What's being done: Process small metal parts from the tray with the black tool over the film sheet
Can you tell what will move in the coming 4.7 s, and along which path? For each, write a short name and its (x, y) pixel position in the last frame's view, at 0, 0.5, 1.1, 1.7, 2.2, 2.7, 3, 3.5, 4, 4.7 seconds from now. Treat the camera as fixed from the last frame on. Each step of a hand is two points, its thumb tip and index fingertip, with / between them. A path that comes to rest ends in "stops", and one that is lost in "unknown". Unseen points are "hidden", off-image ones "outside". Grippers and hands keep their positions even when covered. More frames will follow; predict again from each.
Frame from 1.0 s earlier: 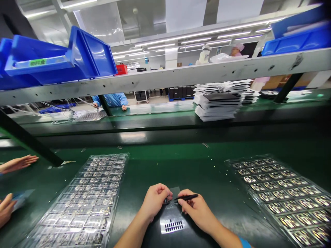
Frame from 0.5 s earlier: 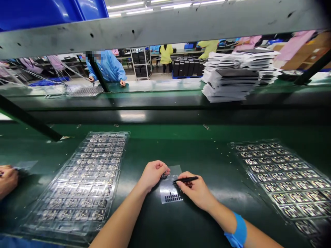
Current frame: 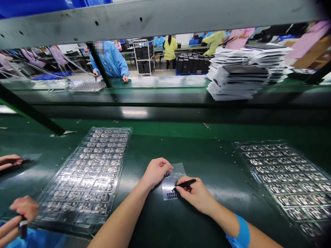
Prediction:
black tweezers: (186, 184) (189, 181) (198, 174) (197, 174) (196, 175) (195, 182) (201, 177) (195, 173) (196, 174) (195, 176)
small metal part: (167, 174) (167, 174) (176, 182) (175, 182) (175, 182) (177, 182) (176, 180) (181, 179) (183, 185) (183, 186)
left hand: (171, 166)/(171, 168) (171, 165)/(172, 168) (179, 174)/(180, 180) (179, 174)/(180, 180) (180, 174)/(181, 181) (179, 173)/(178, 180) (181, 170)/(179, 178) (185, 178)/(187, 175) (186, 182)/(188, 184) (183, 187)/(185, 190)
right hand: (179, 187)/(177, 189) (179, 184)/(180, 185) (187, 173)/(187, 176) (186, 174)/(186, 177) (185, 174)/(186, 177) (185, 179)/(182, 180) (193, 174)/(188, 173) (186, 170)/(186, 175) (184, 174)/(185, 178) (184, 175)/(184, 179)

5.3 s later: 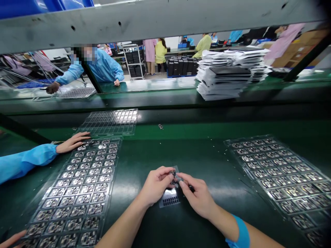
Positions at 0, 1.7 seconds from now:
black tweezers: (190, 187) (192, 174)
small metal part: (174, 178) (159, 132)
right hand: (182, 182)/(175, 175) (185, 170)/(181, 176)

